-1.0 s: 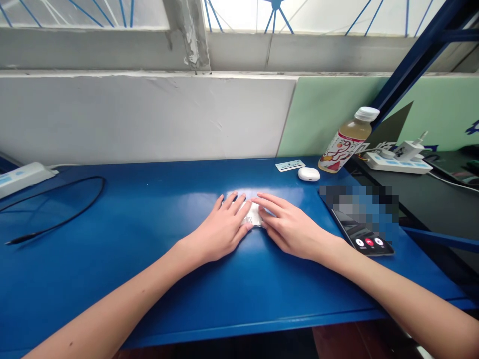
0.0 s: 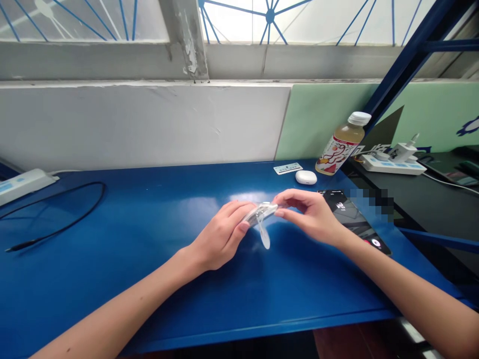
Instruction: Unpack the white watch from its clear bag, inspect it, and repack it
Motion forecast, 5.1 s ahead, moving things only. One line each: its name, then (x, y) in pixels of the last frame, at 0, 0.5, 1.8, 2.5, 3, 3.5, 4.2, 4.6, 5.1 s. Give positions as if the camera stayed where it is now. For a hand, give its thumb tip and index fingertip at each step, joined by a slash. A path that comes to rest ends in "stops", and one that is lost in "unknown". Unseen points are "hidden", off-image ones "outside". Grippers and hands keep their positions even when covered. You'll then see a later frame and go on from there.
clear plastic bag with card and round tag: (260, 211) (263, 226) (262, 226) (263, 226) (260, 225) stops
white wristwatch: (263, 208) (264, 215) (262, 217) (264, 217) (260, 215) (258, 215) (263, 222) stops
left hand: (248, 222)/(262, 212) (255, 220)/(252, 224) (257, 244)/(251, 200) (246, 223)/(243, 212) (244, 221)/(241, 199) (249, 243)/(249, 198) (249, 244)/(249, 207) (252, 249)/(250, 209) (252, 250)/(249, 211)
right hand: (275, 212)/(274, 207) (272, 204)/(267, 202) (270, 248)/(263, 199) (280, 250)/(268, 199) (277, 252)/(265, 199) (273, 238)/(265, 199) (277, 243)/(268, 207) (281, 247)/(273, 212) (280, 246)/(272, 212)

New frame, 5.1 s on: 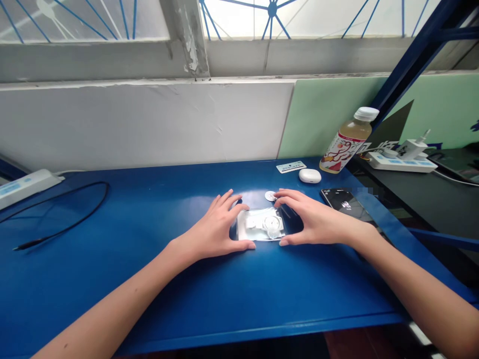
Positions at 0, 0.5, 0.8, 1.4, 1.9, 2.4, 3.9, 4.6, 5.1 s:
clear plastic bag with card and round tag: (260, 224) (260, 224) (260, 222) (261, 203) (259, 216) (256, 220) (262, 222) (256, 216) (256, 214)
white wristwatch: (269, 223) (268, 222) (266, 219) (268, 201) hidden hidden hidden hidden (274, 213)
left hand: (255, 249)/(251, 210) (256, 248)/(252, 212) (255, 238)/(254, 215) (249, 217)/(254, 197) (252, 234)/(251, 197) (254, 238)/(246, 205) (260, 236)/(255, 207) (258, 232)/(252, 207) (257, 229)/(250, 204)
right hand: (283, 246)/(275, 211) (283, 244)/(274, 211) (283, 245)/(268, 209) (287, 205)/(279, 200) (276, 204)/(269, 201) (281, 234)/(273, 204) (280, 212)/(260, 209) (277, 222)/(266, 209) (279, 218)/(275, 212)

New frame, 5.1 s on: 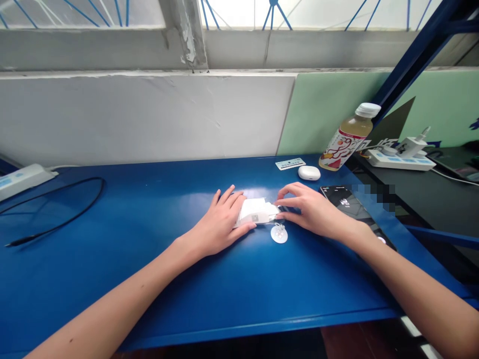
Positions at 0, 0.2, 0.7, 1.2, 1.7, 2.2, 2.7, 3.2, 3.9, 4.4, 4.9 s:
clear plastic bag with card and round tag: (254, 211) (253, 212) (255, 213) (253, 212) (252, 210) (266, 211) stops
white wristwatch: (272, 210) (277, 211) (280, 211) (276, 209) (293, 176) (285, 182) (294, 187) (253, 177) (252, 172) (249, 168) (261, 162)
left hand: (255, 226)/(249, 201) (254, 224)/(248, 200) (255, 226)/(250, 202) (254, 225)/(248, 204) (254, 221)/(249, 198) (249, 209)/(238, 175) (259, 211)/(267, 213) (266, 205)/(281, 217) (264, 202)/(276, 219) (260, 197)/(266, 211) (261, 196)/(285, 224)
right hand: (278, 216)/(273, 209) (287, 214)/(284, 211) (275, 221)/(270, 212) (278, 212)/(270, 208) (303, 175)/(293, 172) (292, 186)/(281, 178) (269, 186)/(276, 187) (244, 168)/(225, 175) (249, 159)/(224, 163) (249, 157)/(239, 162) (249, 164)/(239, 151)

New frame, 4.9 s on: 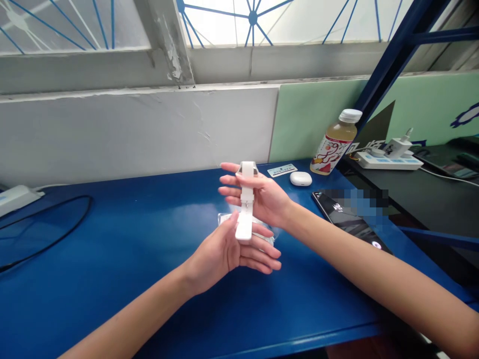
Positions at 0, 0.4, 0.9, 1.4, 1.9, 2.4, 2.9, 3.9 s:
white wristwatch: (248, 175) (249, 174) (238, 189) (243, 196) (242, 201) (242, 199) (241, 198) (250, 215)
left hand: (247, 211)/(274, 238) (239, 205)/(248, 197) (251, 212)/(241, 196) (256, 217)/(262, 223) (256, 217)/(266, 230) (255, 216)/(264, 231) (253, 214)/(261, 230) (237, 229)/(247, 215)
right hand: (235, 177)/(224, 165) (250, 154)/(243, 162) (222, 182)/(232, 189) (228, 181)/(219, 185) (230, 180)/(215, 185) (231, 179)/(213, 185) (235, 170)/(214, 184) (260, 220)/(251, 206)

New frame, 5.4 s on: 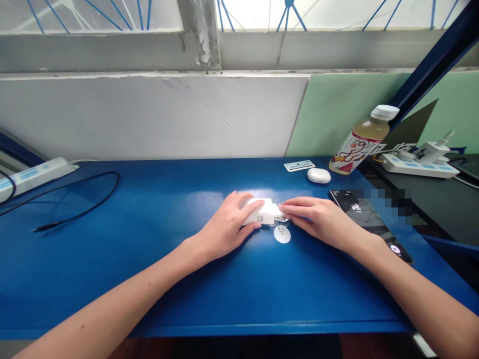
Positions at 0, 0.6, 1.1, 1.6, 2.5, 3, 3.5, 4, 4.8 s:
right hand: (287, 216)/(276, 215) (290, 221)/(279, 219) (281, 228)/(271, 216) (291, 210)/(287, 214) (280, 223)/(270, 210) (279, 224)/(269, 214) stops

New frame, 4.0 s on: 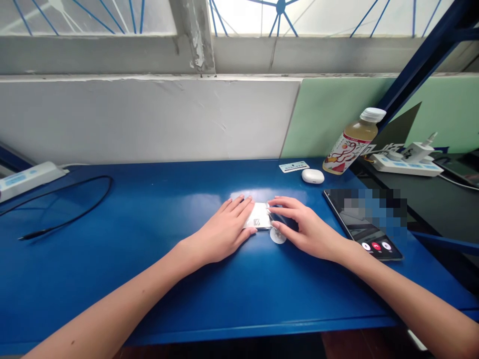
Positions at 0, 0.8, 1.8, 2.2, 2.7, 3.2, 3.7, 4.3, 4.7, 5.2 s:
clear plastic bag with card and round tag: (257, 216) (257, 216) (257, 216) (261, 214) (270, 213) (272, 224) (270, 233) (267, 225) stops
white wristwatch: hidden hidden hidden hidden (274, 209) (274, 213) (271, 221) (268, 215) stops
right hand: (275, 224)/(264, 214) (274, 225)/(261, 214) (270, 224)/(265, 218) (286, 209)/(270, 196) (289, 206)/(286, 204) (284, 201)/(277, 201) (283, 209)/(276, 207) (271, 241)/(264, 204) (274, 245)/(266, 202) (276, 248)/(270, 199)

